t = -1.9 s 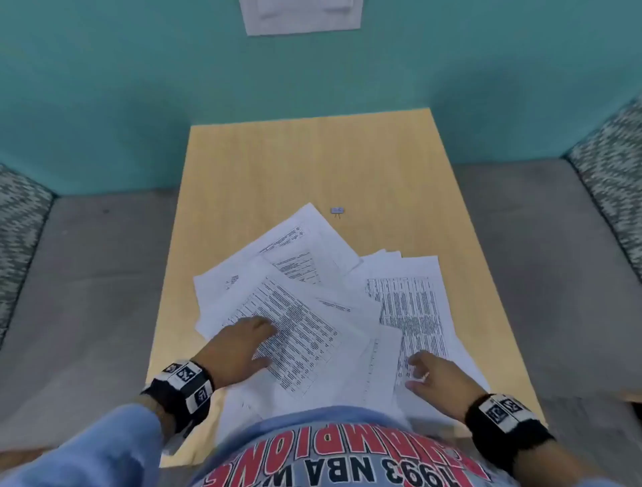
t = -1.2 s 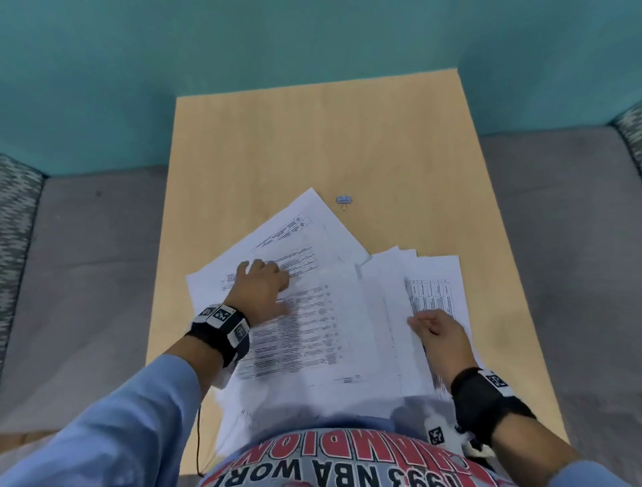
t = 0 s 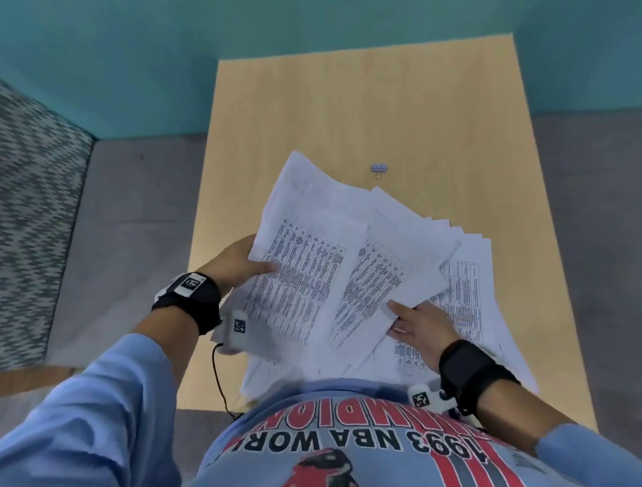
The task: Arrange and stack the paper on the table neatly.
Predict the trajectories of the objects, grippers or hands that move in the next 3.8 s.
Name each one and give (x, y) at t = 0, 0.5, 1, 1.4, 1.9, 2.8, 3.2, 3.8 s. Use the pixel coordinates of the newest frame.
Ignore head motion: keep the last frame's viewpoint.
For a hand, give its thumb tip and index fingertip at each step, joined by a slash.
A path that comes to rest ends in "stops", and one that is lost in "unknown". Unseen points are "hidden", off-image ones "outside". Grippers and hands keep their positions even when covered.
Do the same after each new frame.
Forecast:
stack of printed white papers: (331, 281) (343, 308) (349, 310) (351, 314) (345, 308) (365, 250) (369, 254) (375, 290)
left hand: (281, 266)/(279, 243) (298, 309)/(282, 284) (303, 304)/(290, 278) (302, 309)/(286, 271) (294, 294)/(297, 277) (297, 291)/(303, 260) (310, 288)/(306, 255) (305, 282)/(317, 283)
right hand: (384, 304)/(400, 310) (375, 306)/(397, 305) (378, 322)/(403, 321) (383, 322)/(403, 320) (377, 316)/(386, 309) (408, 378)/(415, 320) (434, 321)/(444, 296) (467, 288)/(467, 281)

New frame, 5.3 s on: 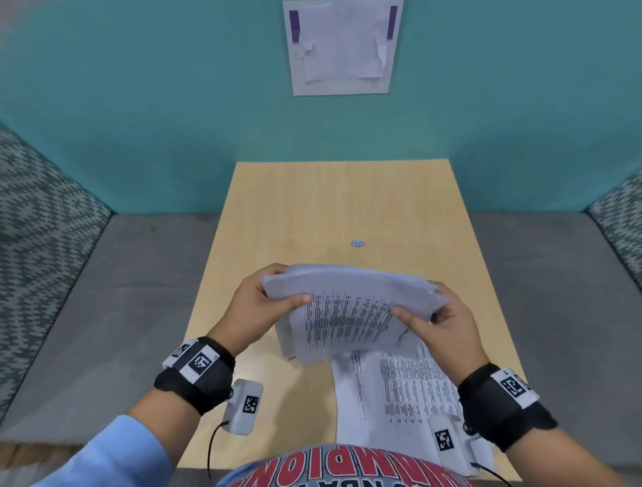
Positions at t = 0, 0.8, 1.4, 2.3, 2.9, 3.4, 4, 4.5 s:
stack of printed white papers: (351, 311) (349, 321) (349, 331) (350, 339) (364, 320) (356, 354) (357, 307) (356, 306)
left hand: (306, 297)/(298, 282) (292, 284)/(296, 284) (291, 338)/(293, 336) (294, 322)/(295, 324) (297, 321)/(294, 289) (330, 326)/(330, 305) (314, 301)/(297, 328) (328, 311)/(325, 292)
right hand: (398, 309)/(404, 291) (431, 318)/(447, 294) (421, 349)/(414, 344) (400, 349)/(403, 327) (407, 310)/(405, 304) (394, 322)/(389, 316) (390, 312)/(397, 315) (390, 324)/(386, 310)

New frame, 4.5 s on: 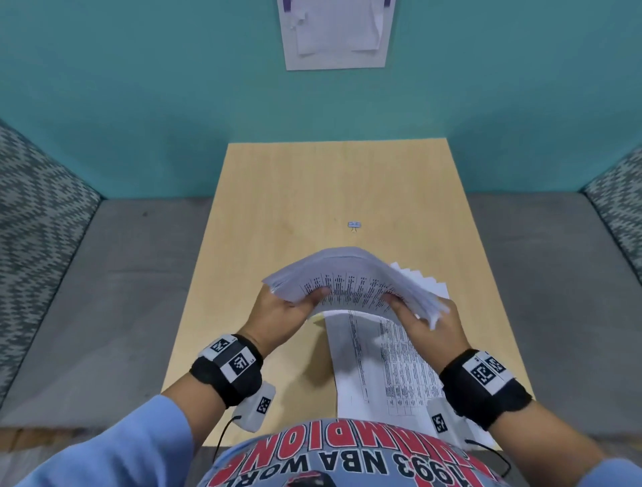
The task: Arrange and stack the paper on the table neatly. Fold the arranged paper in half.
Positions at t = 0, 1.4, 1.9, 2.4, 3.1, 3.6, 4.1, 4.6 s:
stack of printed white papers: (353, 284) (247, 314) (256, 315) (332, 297) (369, 296) (376, 291) (362, 289) (367, 311)
fanned bunch of printed sheets: (393, 356) (402, 338) (417, 336) (403, 294) hidden hidden hidden hidden
left hand: (325, 289)/(322, 271) (222, 310)/(219, 309) (231, 307)/(230, 301) (302, 263)/(305, 259) (331, 303)/(331, 280) (332, 290)/(335, 285) (318, 287)/(314, 263) (314, 280)/(321, 269)
right hand: (388, 301)/(384, 288) (448, 324)/(452, 320) (460, 325)/(471, 327) (441, 274)/(440, 254) (397, 310)/(413, 319) (405, 300)/(405, 298) (397, 298)/(404, 291) (398, 294)/(386, 287)

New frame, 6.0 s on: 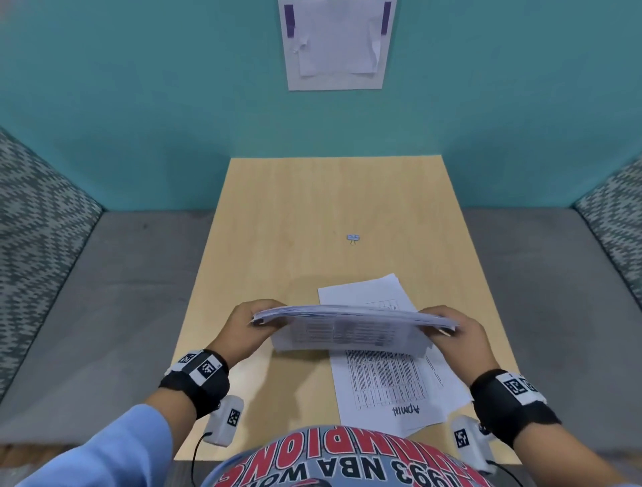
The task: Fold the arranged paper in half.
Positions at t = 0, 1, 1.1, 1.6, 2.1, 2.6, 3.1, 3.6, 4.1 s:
stack of printed white papers: (351, 327) (372, 299) (380, 296) (361, 302) (355, 309) (296, 319) (256, 330) (284, 314) (360, 267)
printed sheets marked Admin: (381, 363) (381, 363) (381, 363) (381, 363) (381, 363) (387, 350) (376, 351) (369, 282) hidden
left hand: (288, 321)/(290, 318) (301, 299)/(304, 272) (312, 311)/(315, 275) (330, 307)/(322, 279) (330, 330)/(325, 303) (282, 306)/(276, 292) (240, 321)/(232, 306) (280, 298)/(276, 284) (316, 273)/(314, 255)
right hand: (428, 333)/(418, 325) (409, 296)/(415, 282) (413, 295)/(422, 275) (382, 314)/(391, 288) (372, 323)/(382, 304) (390, 333)/(408, 320) (401, 349)/(412, 343) (413, 294)/(412, 279) (392, 289)/(396, 269)

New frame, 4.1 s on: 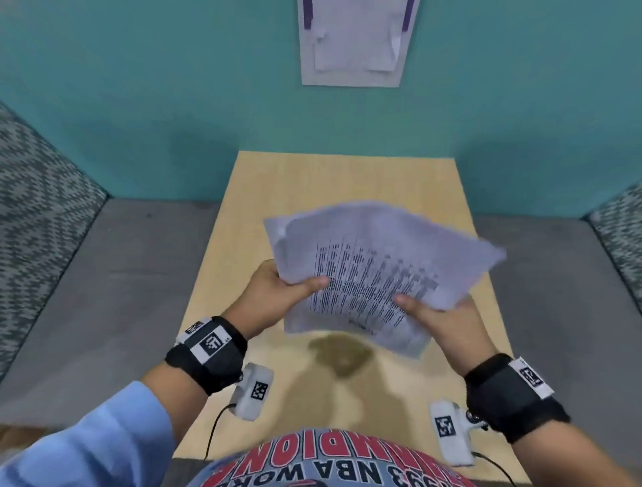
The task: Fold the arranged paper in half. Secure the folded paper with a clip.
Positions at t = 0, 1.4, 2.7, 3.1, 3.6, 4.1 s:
stack of printed white papers: (369, 276) (355, 299) (376, 333) (381, 329) (366, 329) (375, 328)
left hand: (323, 280)/(322, 261) (302, 276)/(293, 285) (338, 342)/(337, 302) (353, 322)/(352, 315) (341, 324)/(338, 313) (346, 319)/(345, 305)
right hand: (401, 301)/(406, 280) (424, 315)/(439, 293) (431, 345)/(431, 344) (414, 338)/(412, 317) (383, 329)/(381, 320) (431, 323)/(432, 321)

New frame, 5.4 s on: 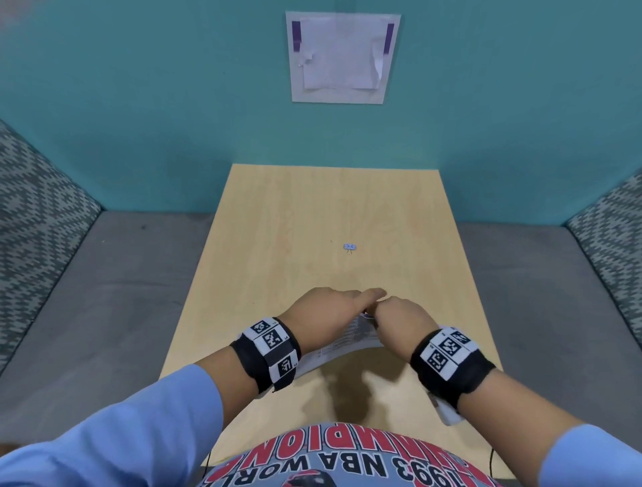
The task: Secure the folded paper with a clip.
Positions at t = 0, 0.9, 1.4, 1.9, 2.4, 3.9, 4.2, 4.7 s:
stack of printed white papers: (351, 337) (358, 301) (357, 307) (361, 309) (362, 291) (302, 322) (248, 315) (243, 313)
small blue binder clip: (349, 247) (349, 247) (349, 247) (349, 247) (349, 247) (349, 247) (349, 247) (346, 262)
left hand: (346, 313)/(380, 292) (335, 312)/(332, 290) (317, 264)/(324, 266) (332, 262)/(330, 261) (335, 278)/(328, 280) (273, 282)/(276, 290) (228, 281)/(226, 291) (216, 285)/(221, 289)
right hand: (383, 318)/(370, 308) (374, 316)/(380, 302) (384, 323)/(389, 313) (386, 309)/(383, 300) (395, 286)/(391, 278) (340, 262)/(338, 272) (347, 257)/(348, 248) (351, 260)/(349, 264)

